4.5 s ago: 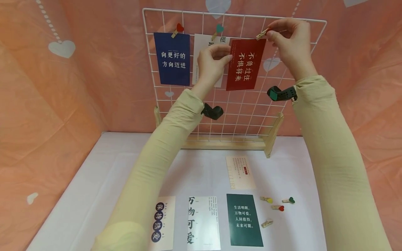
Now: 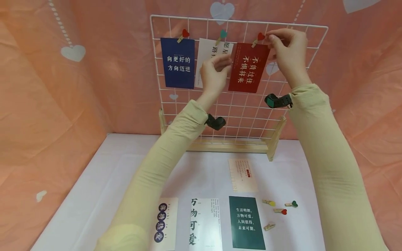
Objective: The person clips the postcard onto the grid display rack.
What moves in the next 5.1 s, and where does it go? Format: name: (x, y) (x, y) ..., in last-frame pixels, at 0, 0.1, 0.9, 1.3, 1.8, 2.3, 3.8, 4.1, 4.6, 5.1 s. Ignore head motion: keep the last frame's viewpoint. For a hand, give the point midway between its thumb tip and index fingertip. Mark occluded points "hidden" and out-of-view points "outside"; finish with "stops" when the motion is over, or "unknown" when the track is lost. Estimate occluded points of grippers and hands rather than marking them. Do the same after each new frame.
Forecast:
left hand: (229, 59) (229, 60) (217, 85) (199, 102) (196, 124) (202, 141) (225, 153) (227, 154) (228, 158) (229, 161)
right hand: (266, 33) (267, 34) (281, 48) (281, 64) (283, 89) (284, 124) (283, 172) (284, 177) (284, 182) (285, 184)

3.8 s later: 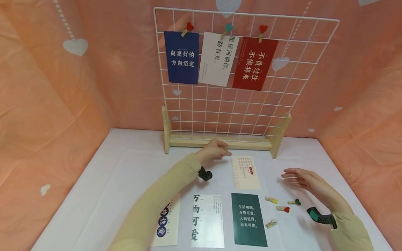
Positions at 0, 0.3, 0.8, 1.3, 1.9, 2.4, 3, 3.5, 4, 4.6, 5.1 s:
cream postcard with red text: (246, 172) (246, 172) (246, 172) (246, 172) (246, 172) (246, 173) (246, 171) (246, 167) (244, 164) (244, 160) (245, 159)
dark green heart clothespin: (295, 202) (295, 202) (295, 202) (295, 202) (295, 202) (295, 202) (295, 202) (295, 203) (295, 202) (293, 200) (293, 192)
left hand: (228, 150) (230, 152) (231, 156) (232, 159) (231, 160) (231, 160) (232, 160) (232, 155) (231, 151) (233, 149) (234, 148)
right hand: (287, 171) (288, 176) (288, 181) (288, 183) (289, 185) (291, 188) (293, 192) (293, 198) (292, 200) (293, 201) (294, 193)

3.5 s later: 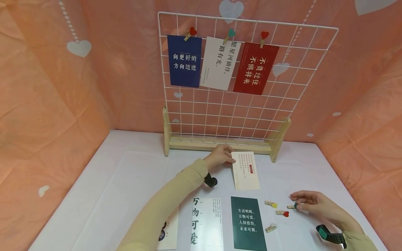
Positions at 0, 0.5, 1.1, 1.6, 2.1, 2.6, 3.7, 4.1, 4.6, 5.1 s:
cream postcard with red text: (246, 170) (244, 166) (244, 163) (246, 162) (244, 157) (245, 151) (259, 133) (267, 126) (272, 116) (279, 105)
dark green heart clothespin: (294, 206) (294, 206) (292, 203) (293, 196) (290, 173) (284, 154) (292, 127) (293, 115) (299, 103) (307, 86)
left hand: (232, 157) (231, 154) (233, 152) (234, 150) (234, 144) (235, 138) (246, 121) (253, 113) (258, 103) (265, 91)
right hand: (292, 201) (291, 204) (292, 204) (293, 197) (291, 173) (284, 153) (292, 125) (294, 115) (300, 103) (309, 85)

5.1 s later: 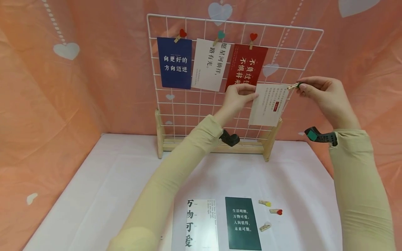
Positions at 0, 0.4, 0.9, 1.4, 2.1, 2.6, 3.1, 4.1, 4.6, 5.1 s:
cream postcard with red text: (269, 105) (273, 99) (275, 88) (276, 82) (277, 74) stops
dark green heart clothespin: (295, 86) (297, 77) (299, 69) (300, 61) (299, 47) hidden hidden (293, 46) stops
left hand: (256, 92) (260, 85) (263, 74) (265, 66) (266, 59) stops
right hand: (297, 85) (299, 76) (301, 68) (303, 58) (301, 43) unknown

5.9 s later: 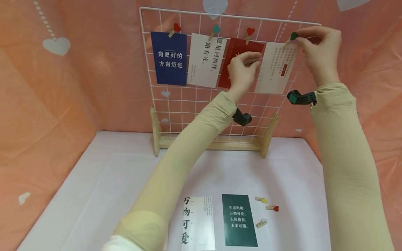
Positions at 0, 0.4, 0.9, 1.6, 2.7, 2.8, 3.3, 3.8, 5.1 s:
left hand: (259, 57) (257, 61) (249, 68) (226, 97) (173, 141) (168, 142) (147, 156) (140, 172) (143, 195)
right hand: (295, 34) (299, 33) (300, 46) (288, 80) (275, 133) (273, 137) (271, 151) (272, 163) (264, 189)

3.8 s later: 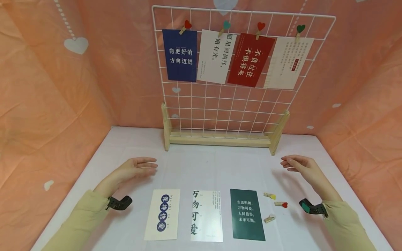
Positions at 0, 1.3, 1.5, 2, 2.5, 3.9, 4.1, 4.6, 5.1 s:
cream postcard with blue circles: (162, 214) (162, 214) (162, 214) (162, 214) (163, 214) (172, 192) (173, 188) (176, 173) (178, 169)
yellow heart clothespin: (270, 196) (270, 196) (270, 196) (270, 196) (270, 196) (271, 193) (270, 184) (254, 159) (248, 144)
left hand: (151, 166) (153, 188) (154, 190) (154, 194) (154, 195) (157, 179) (158, 176) (160, 165) (163, 161)
right hand: (282, 160) (273, 186) (272, 186) (270, 187) (270, 189) (269, 193) (268, 186) (252, 159) (246, 144)

